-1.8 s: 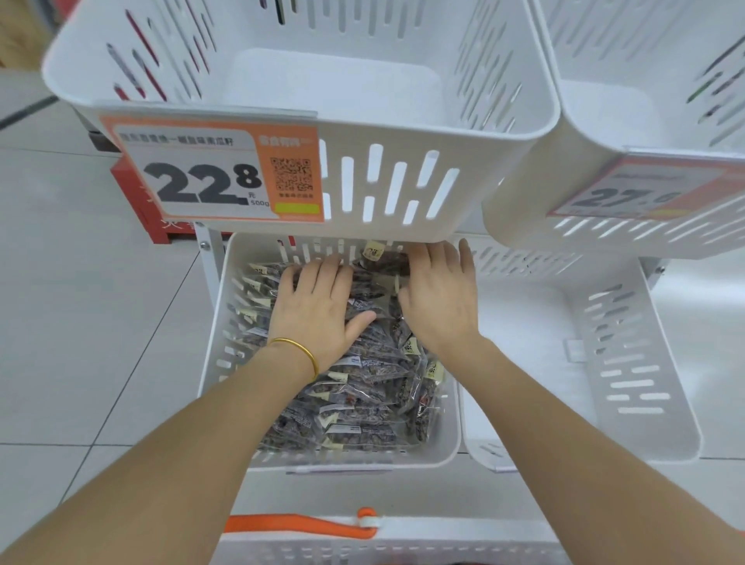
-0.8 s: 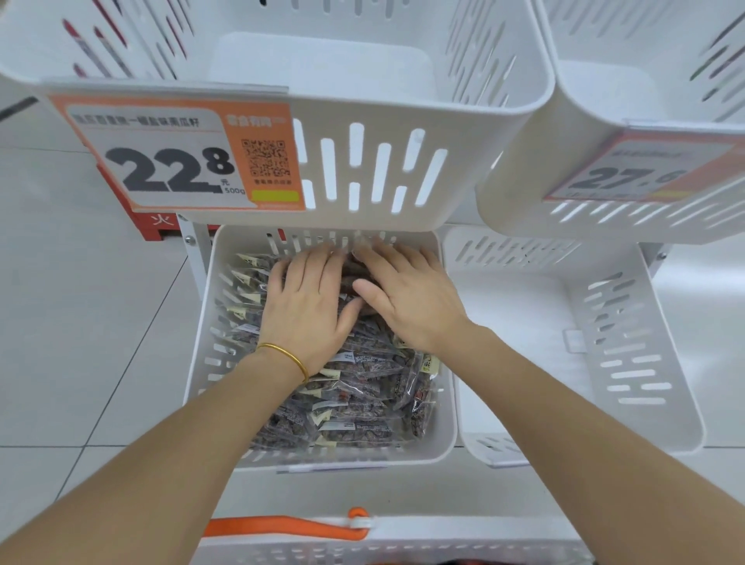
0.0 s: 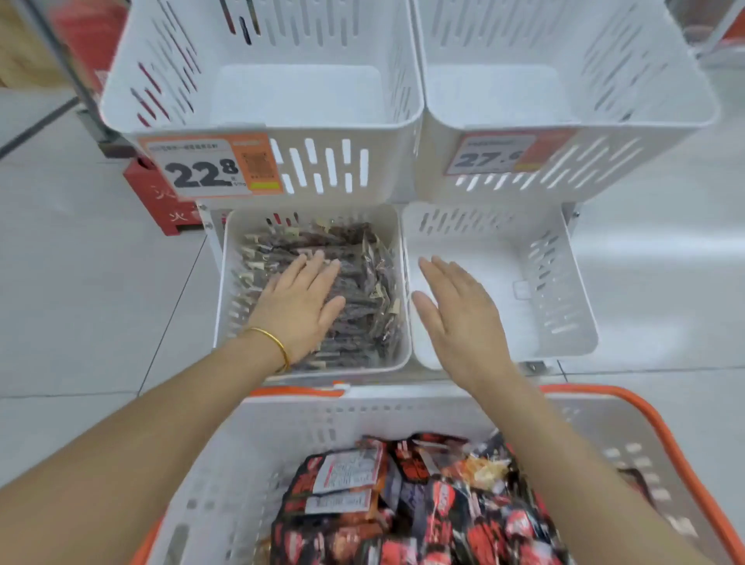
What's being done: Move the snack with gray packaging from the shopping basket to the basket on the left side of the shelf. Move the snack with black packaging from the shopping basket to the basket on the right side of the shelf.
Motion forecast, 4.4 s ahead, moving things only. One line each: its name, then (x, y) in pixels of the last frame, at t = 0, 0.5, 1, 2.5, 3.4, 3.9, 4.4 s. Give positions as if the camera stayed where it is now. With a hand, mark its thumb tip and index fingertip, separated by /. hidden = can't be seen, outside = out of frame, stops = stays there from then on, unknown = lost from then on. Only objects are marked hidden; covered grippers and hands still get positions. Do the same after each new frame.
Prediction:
black and orange snack packets: hidden outside (501, 546) (491, 296) (452, 359) stops
black and orange snack packets: hidden hidden hidden (576, 524) (576, 524) (561, 519) outside
left hand: (341, 294)/(334, 258) (384, 549)/(393, 473) outside/(376, 515) (407, 342)/(384, 288) (398, 361)/(383, 314) (469, 478)/(459, 426) (479, 526)/(456, 471)
right hand: (417, 289)/(420, 258) outside/(523, 520) (497, 555)/(498, 503) (508, 294)/(509, 285) (478, 345)/(453, 331) (560, 522)/(556, 473) (595, 543)/(600, 512)

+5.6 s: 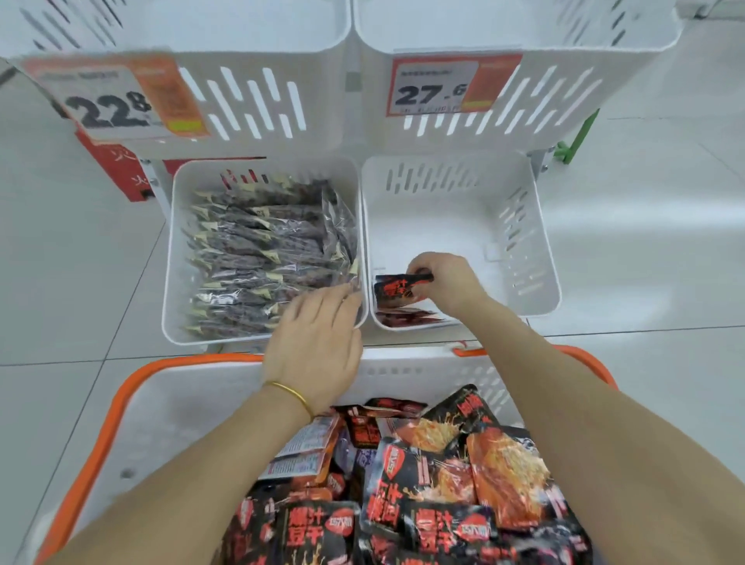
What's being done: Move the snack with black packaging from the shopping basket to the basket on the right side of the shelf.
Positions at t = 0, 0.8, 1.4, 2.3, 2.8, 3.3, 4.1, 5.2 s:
black and orange snack packets: (512, 475) (509, 480) (563, 492) (537, 344) (544, 403) (458, 349) (399, 257) (400, 283)
left hand: (353, 331)/(352, 305) (363, 325)/(353, 286) (454, 443)/(446, 371) (408, 374)/(417, 346) (438, 319)/(449, 333) (411, 355)/(406, 327) (370, 314)/(354, 284) (364, 312)/(352, 284)
right hand: (423, 290)/(412, 277) (525, 456)/(506, 412) (557, 472)/(570, 433) (554, 304)/(554, 263) (541, 352)/(497, 195) (519, 273)/(511, 247) (428, 258)/(414, 244) (410, 265)/(406, 266)

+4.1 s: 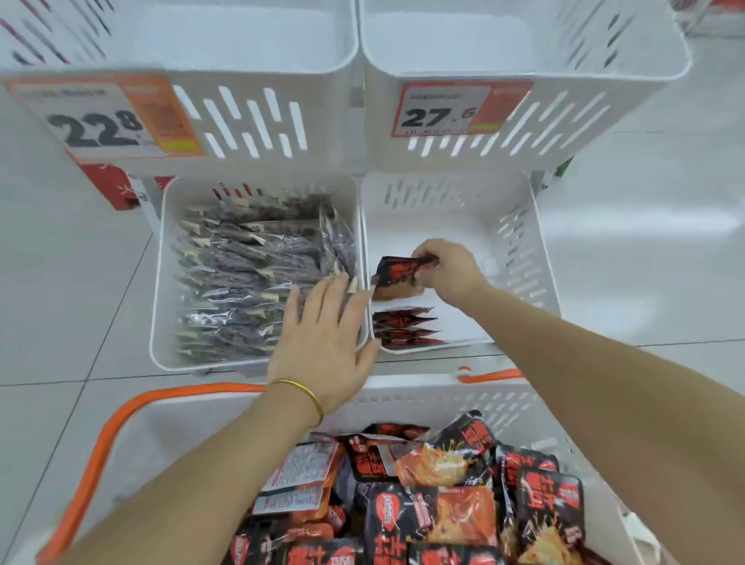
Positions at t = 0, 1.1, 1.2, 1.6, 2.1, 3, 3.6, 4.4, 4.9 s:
black and orange snack packets: (400, 276) (400, 303) stops
black and orange snack packets: (549, 518) (549, 518) (549, 518) (549, 518) (537, 510) (497, 380) (393, 284) stops
left hand: (371, 339)/(354, 305) (365, 336)/(352, 304) (366, 335)/(353, 302) (366, 333)/(360, 292) (423, 418)/(410, 359) (485, 425)/(457, 335) (369, 332)/(359, 300) (364, 330)/(357, 302) (363, 330)/(356, 302)
right hand: (429, 276)/(414, 262) (411, 283)/(406, 283) (412, 279)/(410, 280) (459, 273)/(447, 254) (539, 514)/(521, 453) (516, 383)/(519, 359) (394, 281)/(392, 276) (401, 267)/(395, 256) (405, 262)/(402, 263)

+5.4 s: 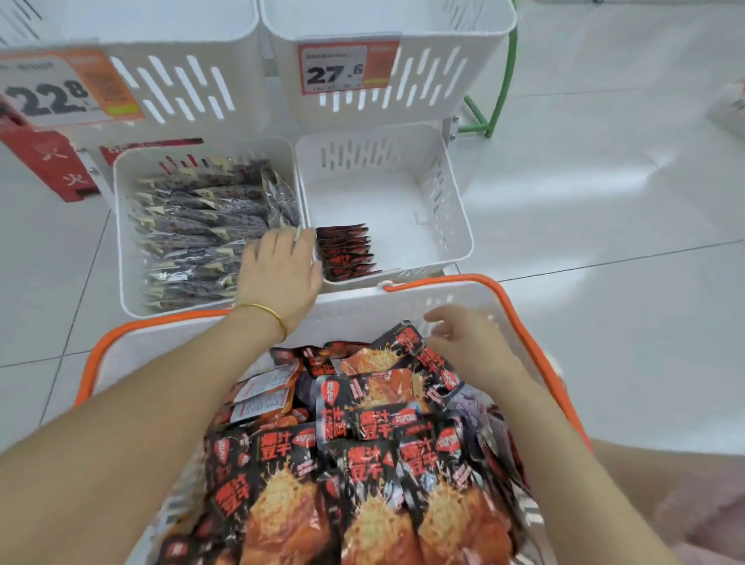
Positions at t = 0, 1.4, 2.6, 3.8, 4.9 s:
black and orange snack packets: (382, 353) (426, 204) (396, 260) stops
black and orange snack packets: (537, 445) (537, 445) (537, 445) (510, 423) (476, 385)
left hand: (315, 261)/(302, 240) (372, 257)/(352, 206) (335, 266)/(333, 246) (460, 384)/(454, 326) (480, 429)/(482, 361)
right hand: (426, 333)/(422, 311) (447, 211)/(441, 196) (418, 244)/(398, 240) (518, 456)/(570, 410) (544, 386)/(550, 358)

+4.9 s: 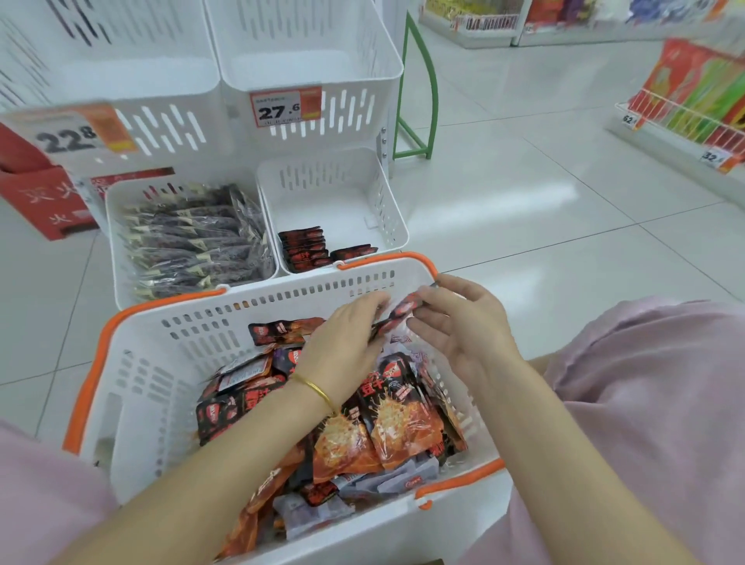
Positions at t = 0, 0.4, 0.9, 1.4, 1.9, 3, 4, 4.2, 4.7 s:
black and orange snack packets: (397, 315) (366, 303) (361, 195) (345, 246) (339, 256) (347, 243) stops
black and orange snack packets: (398, 414) (398, 414) hidden hidden hidden (403, 409) (353, 245) (353, 196) (339, 242)
left hand: (394, 333)/(390, 287) (369, 309)/(344, 269) (300, 249)/(287, 222) (295, 259)/(292, 250) (293, 257)/(292, 247) (312, 313)/(306, 284) (346, 263)/(311, 210) (316, 243)/(297, 216) (312, 255)/(303, 238)
right hand: (422, 288)/(431, 277) (363, 257)/(367, 227) (371, 188)/(364, 178) (353, 241)/(343, 235) (347, 243)/(331, 245) (383, 383)/(395, 354) (363, 243)/(362, 232) (365, 197)/(357, 181) (352, 233)/(339, 234)

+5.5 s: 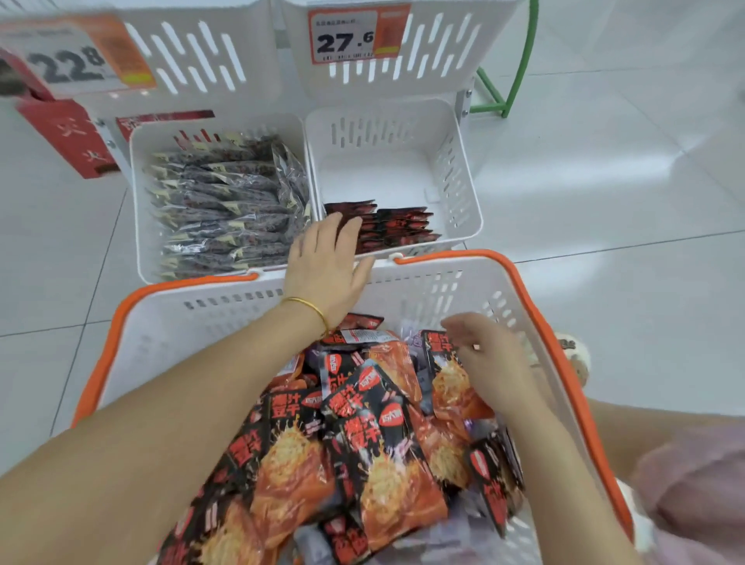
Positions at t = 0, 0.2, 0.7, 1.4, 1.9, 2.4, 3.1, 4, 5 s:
black and orange snack packets: (452, 375) (453, 378) (483, 381) (421, 377) (434, 362) (446, 359) (425, 143) (391, 206) (397, 226)
black and orange snack packet: (384, 454) (384, 454) (384, 454) (384, 454) (384, 454) (384, 454) hidden hidden (403, 427)
left hand: (371, 254)/(352, 218) (349, 300)/(336, 259) (410, 372)/(399, 310) (419, 369)/(408, 350) (425, 355)/(426, 342) (419, 314)/(429, 310) (362, 216)/(339, 169) (369, 236)/(356, 204) (312, 333)/(303, 290)
right hand: (468, 349)/(440, 317) (442, 380)/(429, 312) (478, 353)/(482, 343) (508, 431)/(493, 373) (522, 347)/(503, 324) (436, 343)/(483, 274) (440, 150)/(445, 142) (394, 207)/(395, 192) (374, 426)/(397, 340)

